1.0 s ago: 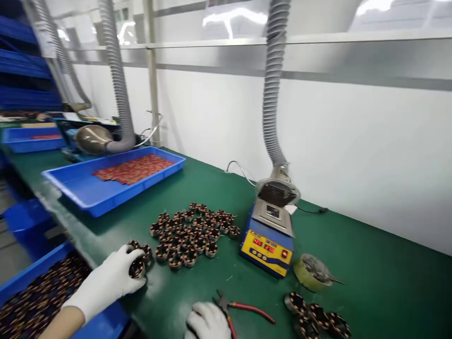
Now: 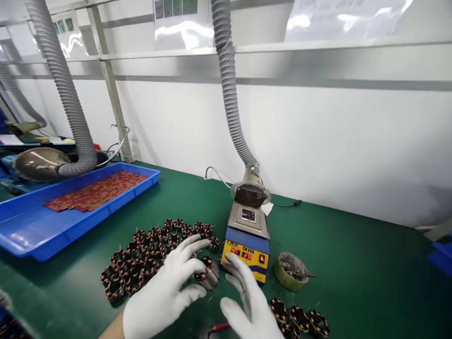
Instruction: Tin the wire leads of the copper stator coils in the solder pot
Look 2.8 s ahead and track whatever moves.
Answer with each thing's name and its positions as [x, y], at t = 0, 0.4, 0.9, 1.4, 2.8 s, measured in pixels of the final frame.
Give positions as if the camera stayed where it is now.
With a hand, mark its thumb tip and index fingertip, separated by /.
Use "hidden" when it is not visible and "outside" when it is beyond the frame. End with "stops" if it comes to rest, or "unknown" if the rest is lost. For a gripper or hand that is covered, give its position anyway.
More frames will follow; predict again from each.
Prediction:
black stator with copper coils: [207, 273] [242, 242] [243, 243] [241, 257] hidden
left hand: [194, 286]/[203, 283] [243, 258]/[241, 220] [232, 246]/[245, 231] [245, 275]/[248, 251] [211, 220]/[210, 211]
right hand: [223, 289]/[223, 253] [257, 239]/[242, 224] [248, 240]/[245, 231] [284, 239]/[277, 245] unknown

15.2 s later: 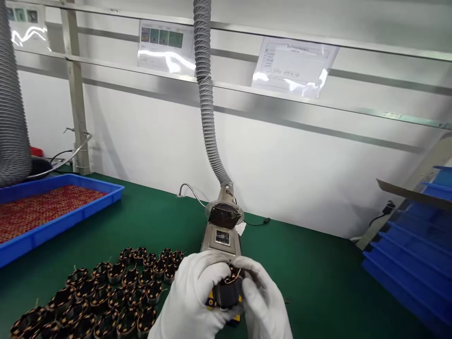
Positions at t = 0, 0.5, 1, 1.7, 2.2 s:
black stator with copper coils: [228, 288] [220, 303] [221, 317] [210, 287] [203, 285]
left hand: [241, 291]/[231, 269] [221, 325]/[221, 293] [212, 321]/[215, 291] [183, 246]/[190, 257] [197, 267]/[196, 267]
right hand: [243, 272]/[233, 263] [260, 271]/[252, 270] [267, 269]/[258, 286] [219, 293]/[201, 265] [212, 294]/[197, 262]

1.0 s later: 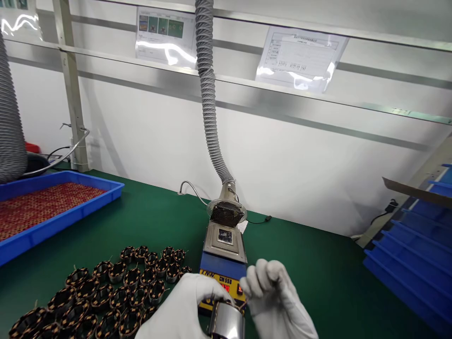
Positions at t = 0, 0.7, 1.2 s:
black stator with copper coils: [227, 321] [216, 292] [210, 291]
left hand: [217, 325]/[221, 294] [188, 249]/[195, 260] [203, 272]/[202, 272]
right hand: [277, 274]/[268, 291] [227, 299]/[205, 267] [220, 301]/[201, 264]

